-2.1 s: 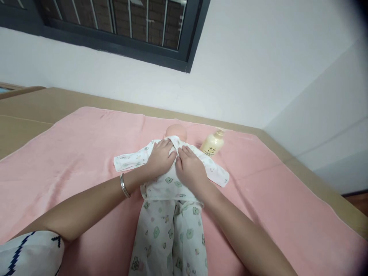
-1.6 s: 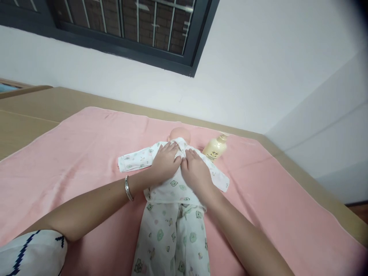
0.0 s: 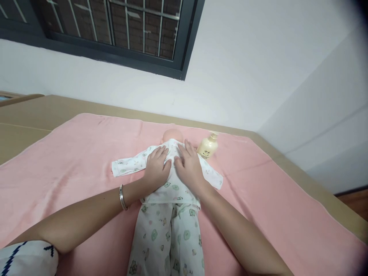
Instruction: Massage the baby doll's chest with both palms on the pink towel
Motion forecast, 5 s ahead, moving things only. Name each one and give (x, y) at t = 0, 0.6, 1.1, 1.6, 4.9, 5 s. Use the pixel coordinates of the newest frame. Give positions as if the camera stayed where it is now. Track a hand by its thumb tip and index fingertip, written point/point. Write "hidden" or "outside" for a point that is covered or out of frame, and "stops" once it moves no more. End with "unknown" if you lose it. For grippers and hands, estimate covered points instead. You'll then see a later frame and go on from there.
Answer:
left hand: (168, 159)/(169, 148) (178, 143)/(180, 135) (195, 121)/(203, 127) (178, 139)/(188, 142) (167, 155)/(172, 147) (166, 155)/(170, 146)
right hand: (176, 157)/(176, 146) (181, 156)/(177, 146) (209, 145)/(210, 131) (209, 140)/(206, 132) (169, 157)/(164, 146) (170, 154)/(166, 146)

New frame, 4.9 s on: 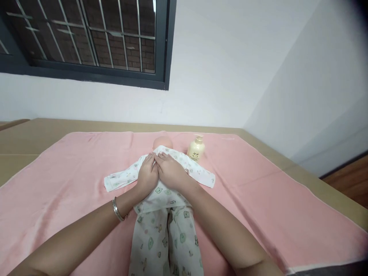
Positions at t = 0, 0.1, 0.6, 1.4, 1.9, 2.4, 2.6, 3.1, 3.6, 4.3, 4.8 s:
left hand: (157, 161)/(162, 153) (157, 162)/(160, 153) (156, 161)/(159, 154) (157, 162)/(160, 154) (157, 163)/(159, 155) (157, 162)/(160, 155) (157, 162)/(160, 155) (156, 163)/(159, 154) (156, 164)/(161, 155) (156, 162)/(155, 151) (158, 158)/(157, 150)
right hand: (159, 164)/(154, 154) (159, 161)/(155, 153) (159, 162)/(159, 154) (163, 156)/(163, 149) (163, 156)/(163, 149) (162, 156)/(162, 151) (163, 156)/(161, 152) (160, 161)/(154, 155) (162, 167)/(156, 159) (162, 162)/(159, 154) (164, 157)/(164, 149)

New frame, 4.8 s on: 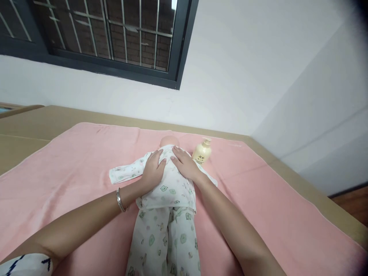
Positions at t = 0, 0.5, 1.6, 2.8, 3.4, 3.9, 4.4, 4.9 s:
left hand: (164, 158)/(164, 149) (166, 165)/(166, 155) (167, 163)/(170, 155) (166, 161)/(169, 152) (163, 162)/(163, 152) (164, 164)/(167, 154) stops
right hand: (171, 157)/(170, 149) (174, 157)/(176, 150) (175, 159)/(175, 154) (173, 160)/(169, 149) (180, 158)/(182, 158) (173, 161)/(174, 149) (171, 163)/(170, 153) (170, 164)/(168, 154)

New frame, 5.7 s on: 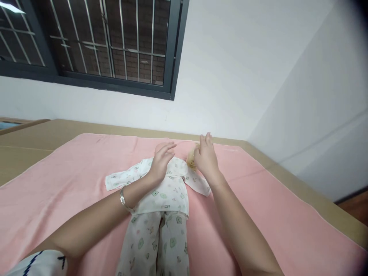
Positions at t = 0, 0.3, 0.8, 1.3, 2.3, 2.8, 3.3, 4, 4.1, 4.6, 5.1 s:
left hand: (174, 151)/(177, 144) (177, 136)/(189, 141) (177, 145)/(185, 148) (160, 150)/(166, 149) (138, 172)/(143, 144) unknown
right hand: (197, 148)/(199, 134) (193, 154)/(195, 140) (194, 146)/(195, 141) (184, 143)/(188, 138) (124, 218)/(143, 162) (167, 193)/(176, 156) unknown

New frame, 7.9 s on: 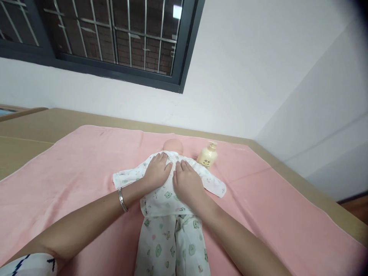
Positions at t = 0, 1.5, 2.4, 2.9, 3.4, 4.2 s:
left hand: (170, 163)/(169, 155) (172, 164)/(171, 155) (173, 170)/(175, 160) (170, 163)/(171, 155) (172, 170)/(172, 159) (172, 168)/(176, 161)
right hand: (175, 170)/(177, 160) (178, 166)/(176, 156) (179, 163)/(177, 155) (176, 166)/(175, 158) (177, 163)/(178, 155) (178, 162)/(176, 156)

